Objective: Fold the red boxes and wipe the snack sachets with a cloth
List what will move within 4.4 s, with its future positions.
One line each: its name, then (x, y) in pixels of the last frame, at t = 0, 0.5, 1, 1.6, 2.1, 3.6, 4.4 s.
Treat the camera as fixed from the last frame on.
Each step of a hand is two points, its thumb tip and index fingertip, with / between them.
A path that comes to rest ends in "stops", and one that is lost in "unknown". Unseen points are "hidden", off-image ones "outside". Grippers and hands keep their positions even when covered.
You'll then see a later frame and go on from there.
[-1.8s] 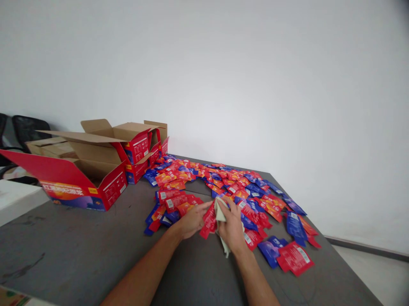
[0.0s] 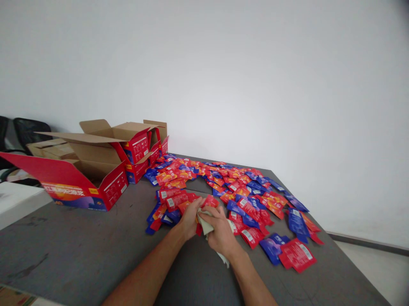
pale green cloth: (208, 228) (225, 233) (247, 229) (230, 239) (231, 227) (216, 224) (216, 223)
red snack sachet: (201, 202) (201, 200) (190, 201) stops
right hand: (210, 230)/(195, 212) (228, 221)/(218, 205) (250, 213)/(249, 209) (228, 218)/(225, 211) (235, 206)/(233, 202) (221, 218)/(214, 201) (222, 220)/(213, 200)

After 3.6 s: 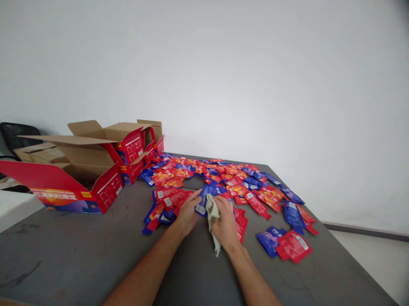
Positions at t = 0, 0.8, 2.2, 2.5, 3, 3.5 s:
pale green cloth: (213, 221) (212, 220) (223, 236) (224, 235) (215, 222) (209, 225)
blue snack sachet: (204, 202) (201, 214) (169, 218) stops
red snack sachet: hidden hidden (214, 213) (213, 212) (199, 205) (197, 207)
left hand: (203, 198)/(204, 189) (202, 193)/(210, 196) (207, 215)/(216, 200) (210, 218)/(215, 210) (206, 201)/(204, 199) (201, 193)/(203, 197)
right hand: (218, 215)/(210, 199) (219, 217)/(209, 197) (226, 217)/(220, 204) (227, 217)/(220, 203) (220, 214)/(211, 198) (215, 221)/(201, 204)

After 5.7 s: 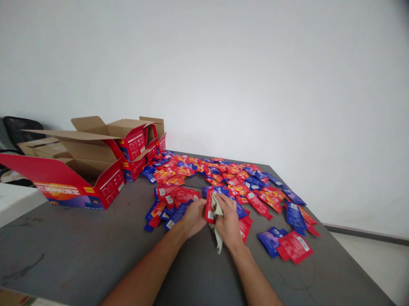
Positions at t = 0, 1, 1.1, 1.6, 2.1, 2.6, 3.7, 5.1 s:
pale green cloth: (217, 221) (217, 234) (218, 229) (231, 234) (231, 231) (218, 221) (219, 218) (213, 223)
red snack sachet: (210, 206) (204, 209) (205, 206) (180, 200) (178, 206) stops
red snack sachet: hidden hidden hidden (216, 213) (221, 213) (207, 202) (207, 204) (205, 207)
left hand: (210, 202)/(216, 198) (206, 197)/(210, 198) (207, 197)/(211, 192) (192, 201)/(191, 192) (219, 219)/(224, 213) (212, 200)/(212, 201) (210, 214)/(212, 196) (207, 195)/(214, 198)
right hand: (221, 212)/(212, 195) (215, 225)/(197, 210) (220, 222)/(203, 205) (232, 217)/(224, 202) (235, 215)/(228, 199) (220, 209)/(215, 196) (222, 215)/(213, 196) (216, 217)/(205, 199)

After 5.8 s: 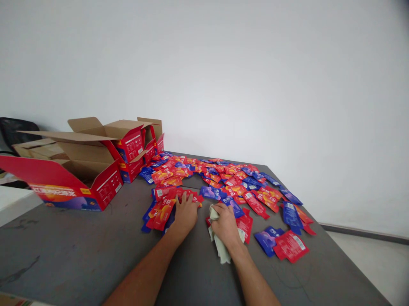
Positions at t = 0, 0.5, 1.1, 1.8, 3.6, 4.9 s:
pale green cloth: (218, 236) (221, 236) (221, 235) (218, 218) (209, 228) (228, 223)
red snack sachet: (188, 200) (175, 208) (179, 209) hidden hidden hidden
blue snack sachet: (210, 193) (210, 193) (217, 196) (207, 210) (200, 208) (163, 211)
bunch of red and blue sachets: (165, 208) (165, 208) (165, 208) (165, 208) (165, 208) (158, 217)
left hand: (196, 208)/(200, 204) (196, 206)/(198, 200) (213, 197)/(216, 194) (204, 219)/(216, 198) (201, 193)/(207, 197) (166, 263)/(170, 221)
right hand: (219, 220)/(209, 209) (224, 220)/(215, 208) (225, 217)/(216, 205) (222, 213)/(213, 195) (212, 223)/(199, 203) (177, 225)/(180, 202)

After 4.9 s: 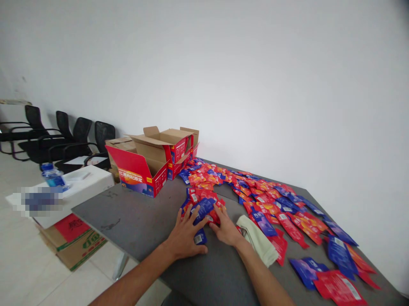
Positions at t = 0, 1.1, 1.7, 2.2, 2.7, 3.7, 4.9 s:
pale green cloth: (257, 240) (257, 240) (257, 240) (249, 251) (250, 244) (251, 230) (237, 237)
blue snack sachet: (204, 209) (199, 177) (201, 184) stops
bunch of red and blue sachets: (201, 212) (194, 185) stops
red snack sachet: hidden hidden hidden hidden (253, 233) (240, 215) (241, 212)
left hand: (204, 254)/(208, 219) (196, 188)/(198, 185) (205, 193)/(208, 191) (235, 211)/(237, 208) (253, 214)/(256, 216) (244, 216)/(245, 211) (236, 200)/(245, 209)
right hand: (212, 225)/(215, 206) (199, 191)/(204, 180) (212, 203)/(212, 192) (242, 226)/(247, 216) unknown

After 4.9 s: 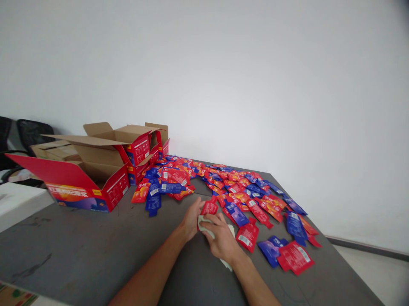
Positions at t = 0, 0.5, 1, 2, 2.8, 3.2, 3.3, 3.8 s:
pale green cloth: (210, 233) (219, 231) (213, 229) (222, 235) (224, 250) (219, 250) (219, 250) (221, 238)
red snack sachet: (208, 211) (204, 211) (204, 208) (203, 202) (183, 217) stops
blue snack sachet: (236, 214) (236, 214) (236, 214) (236, 214) (215, 212) (209, 211) (208, 211) (208, 223)
left hand: (204, 198)/(214, 205) (205, 209)/(204, 201) unknown
right hand: (206, 229)/(197, 223) (218, 216)/(217, 209) (209, 224)/(204, 215) (219, 220)/(218, 207) (218, 224)/(221, 217) (214, 223)/(211, 220) (214, 221)/(210, 217) (215, 219)/(211, 211)

